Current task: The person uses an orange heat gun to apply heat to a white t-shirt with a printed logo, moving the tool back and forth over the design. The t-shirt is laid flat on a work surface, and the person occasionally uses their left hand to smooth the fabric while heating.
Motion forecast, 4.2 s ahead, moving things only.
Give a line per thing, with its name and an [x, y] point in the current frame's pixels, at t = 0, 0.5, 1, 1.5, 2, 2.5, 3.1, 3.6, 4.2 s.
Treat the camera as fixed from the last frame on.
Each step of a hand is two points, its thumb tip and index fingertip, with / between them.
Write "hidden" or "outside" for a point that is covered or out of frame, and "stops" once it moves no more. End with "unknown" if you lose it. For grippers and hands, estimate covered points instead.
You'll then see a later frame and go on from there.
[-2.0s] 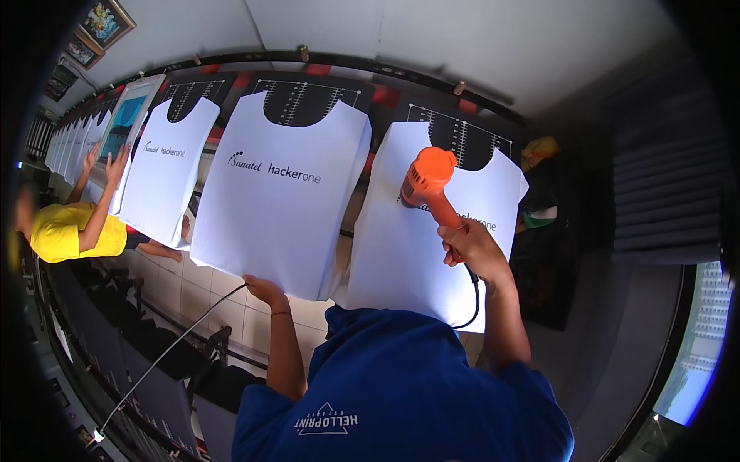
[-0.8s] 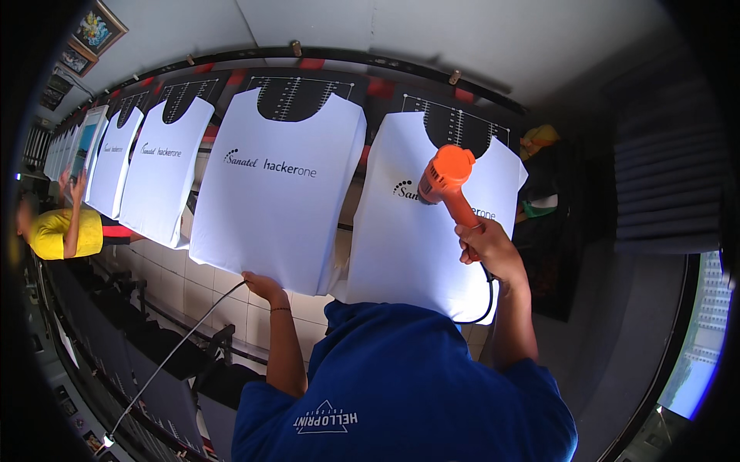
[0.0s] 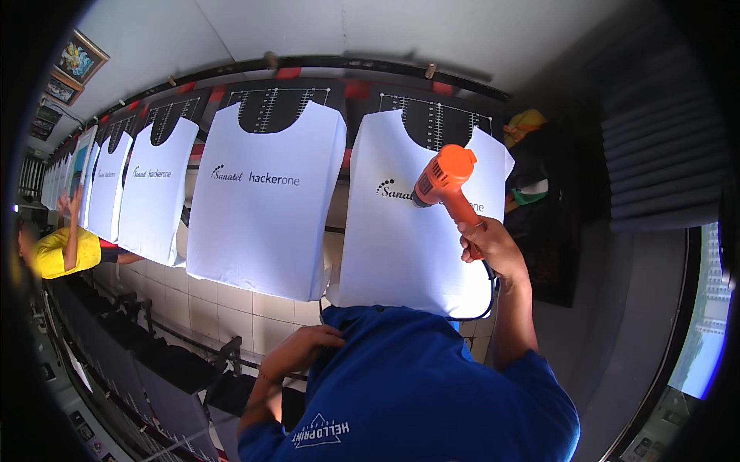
orange heat gun: [446, 182] [457, 184] [465, 186] [468, 188] [481, 191] [488, 186] [490, 192] [496, 193] [505, 197]
left hand: [329, 346]/[343, 345] [379, 220]/[372, 197] unknown
right hand: [459, 225]/[460, 235] [465, 224]/[465, 236] [470, 229]/[470, 238] [470, 234]/[470, 241] [485, 236]/[483, 243] [486, 228]/[485, 238] [490, 236]/[488, 243] [496, 237]/[494, 245] [504, 238]/[501, 247]

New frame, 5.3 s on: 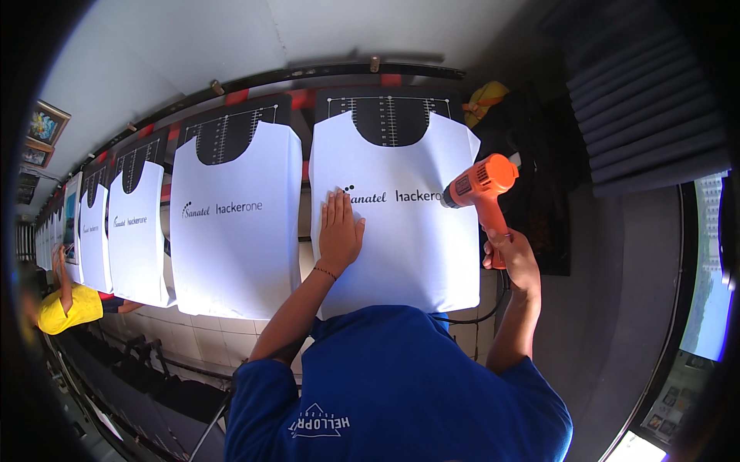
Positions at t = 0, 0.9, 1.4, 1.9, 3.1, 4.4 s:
orange heat gun: [483, 188] [480, 188] [417, 183] [333, 188] [234, 194] [229, 196]
left hand: [363, 221]/[346, 195] [362, 226]/[344, 202] [373, 248]/[364, 225] [378, 338]/[387, 333] [192, 243]/[179, 227] [194, 241]/[178, 226]
right hand: [489, 231]/[487, 240] [481, 231]/[478, 241] [424, 229]/[424, 234] [339, 235]/[347, 243] [229, 234]/[242, 244] [226, 237]/[240, 241]

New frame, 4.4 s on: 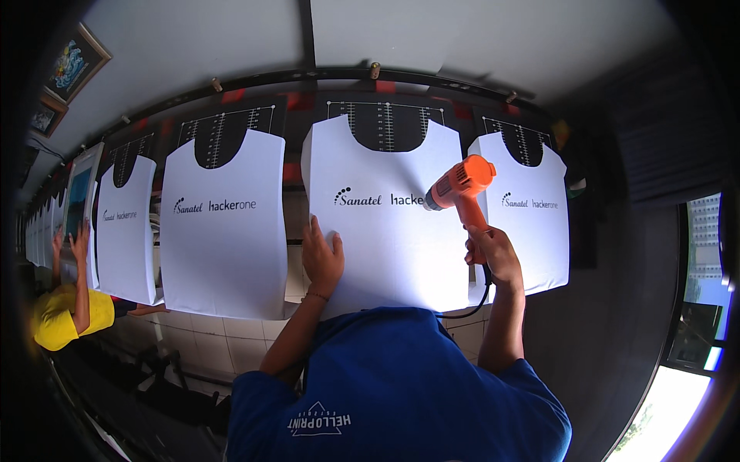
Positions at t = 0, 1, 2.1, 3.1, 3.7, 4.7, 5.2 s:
orange heat gun: [464, 189] [441, 186] [424, 183] [404, 183] [397, 185] [366, 186] [355, 183]
left hand: [336, 236]/[313, 217] [336, 236]/[311, 218] [348, 269]/[324, 250] [225, 253]/[201, 247] [176, 251]/[164, 251] stops
right hand: [468, 228]/[464, 233] [453, 225]/[449, 228] [443, 222]/[442, 230] [410, 225]/[410, 235] [401, 229]/[401, 233] [378, 229]/[380, 237] [363, 229]/[367, 237]

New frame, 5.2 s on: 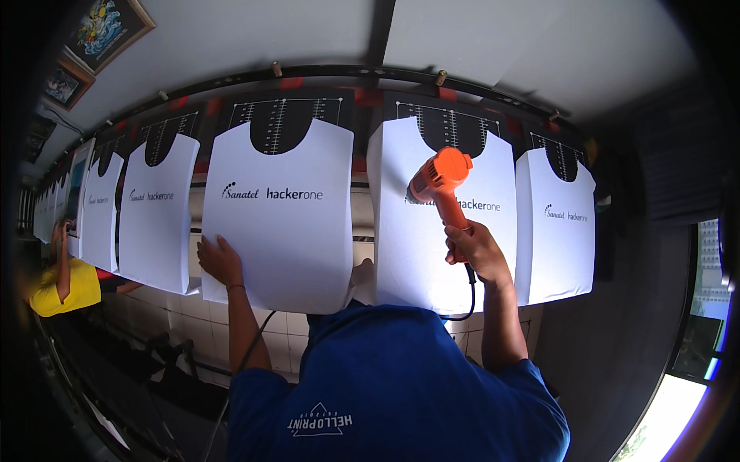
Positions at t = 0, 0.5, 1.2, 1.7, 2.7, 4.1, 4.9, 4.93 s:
orange heat gun: [441, 184] [434, 185] [445, 174] [436, 178] [522, 200] [270, 203] [323, 180] [324, 181]
left hand: [217, 238]/[202, 238] [218, 238]/[202, 238] [218, 238]/[202, 237] [218, 238]/[202, 238] [217, 235]/[200, 236] [213, 264]/[217, 253] [201, 239]/[187, 224] [201, 239]/[187, 224]
right hand: [448, 228]/[446, 236] [445, 228]/[443, 233] [449, 218]/[449, 225] [444, 220]/[444, 229] [520, 234]/[514, 243] [272, 244]/[279, 247] [321, 221]/[327, 233] [322, 222]/[328, 233]

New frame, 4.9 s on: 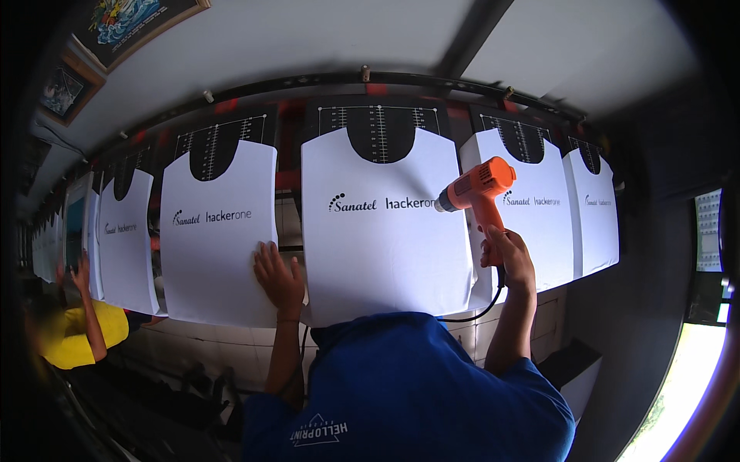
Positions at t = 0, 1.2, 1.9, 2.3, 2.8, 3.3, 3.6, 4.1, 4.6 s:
orange heat gun: [479, 191] [475, 196] [464, 192] [458, 191] [451, 191] [441, 190] [440, 183] [433, 190] [425, 187]
left hand: [292, 259]/[272, 244] [307, 249]/[297, 244] stops
right hand: [489, 227]/[481, 236] [483, 234]/[474, 238] [471, 235]/[464, 239] [466, 234]/[461, 238] [459, 234]/[454, 239] [455, 231]/[447, 232] [449, 225]/[443, 227] [446, 233]/[440, 233] [436, 234]/[434, 237]

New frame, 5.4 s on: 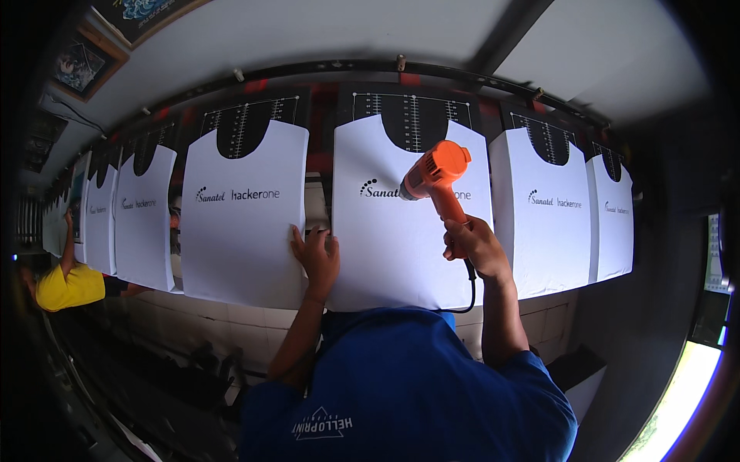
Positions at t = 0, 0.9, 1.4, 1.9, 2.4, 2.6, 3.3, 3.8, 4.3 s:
orange heat gun: [438, 178] [436, 179] [412, 179] [407, 179] [398, 177] [391, 175] [379, 176] [376, 176] [392, 168]
left hand: [334, 240]/[325, 233] [210, 233]/[191, 237] [197, 228]/[182, 233] [189, 227]/[186, 239] stops
right hand: [448, 221]/[443, 226] [438, 223]/[436, 226] [420, 223]/[420, 233] [416, 224]/[416, 231] [404, 221]/[404, 224] [399, 221]/[399, 225] [390, 222]/[391, 225] [388, 223]/[389, 226] [396, 212]/[397, 218]

